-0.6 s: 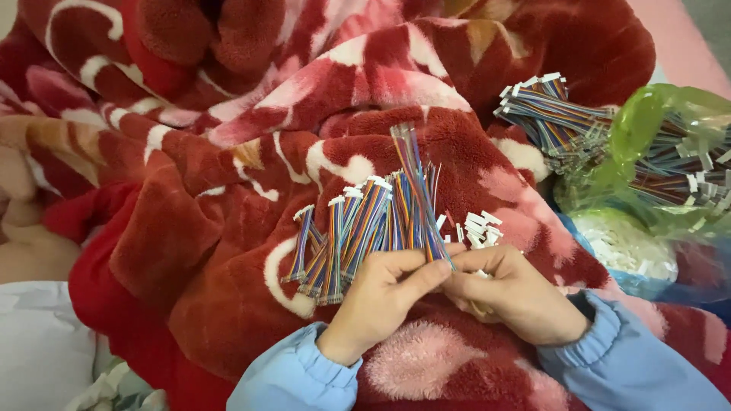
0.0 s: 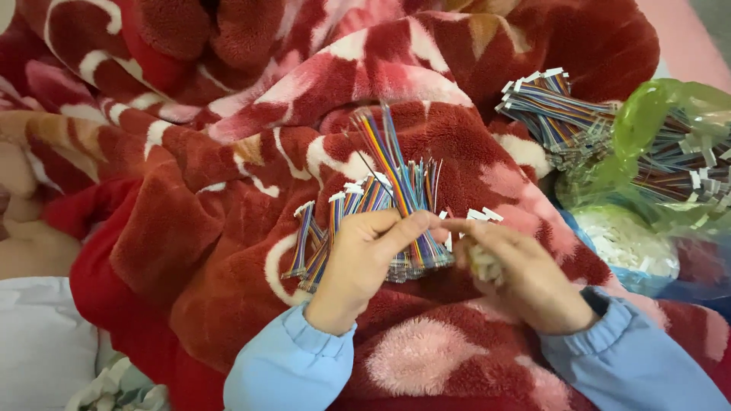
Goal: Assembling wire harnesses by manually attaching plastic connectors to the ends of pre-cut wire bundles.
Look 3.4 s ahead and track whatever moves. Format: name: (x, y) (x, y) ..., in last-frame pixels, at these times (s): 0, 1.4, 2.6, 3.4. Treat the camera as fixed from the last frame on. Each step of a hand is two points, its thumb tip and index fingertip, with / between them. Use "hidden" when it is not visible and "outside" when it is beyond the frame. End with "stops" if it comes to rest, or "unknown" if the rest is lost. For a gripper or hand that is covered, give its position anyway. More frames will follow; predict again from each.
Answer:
multicolored wire bundle: (400, 188) (430, 208) (422, 221) (429, 300)
left hand: (428, 218)/(442, 233) (466, 256)/(435, 289) (428, 213)/(442, 213) (482, 263)/(486, 277)
right hand: (472, 228)/(437, 224) (449, 283)/(481, 310) (443, 298)/(469, 322) (484, 240)/(457, 245)

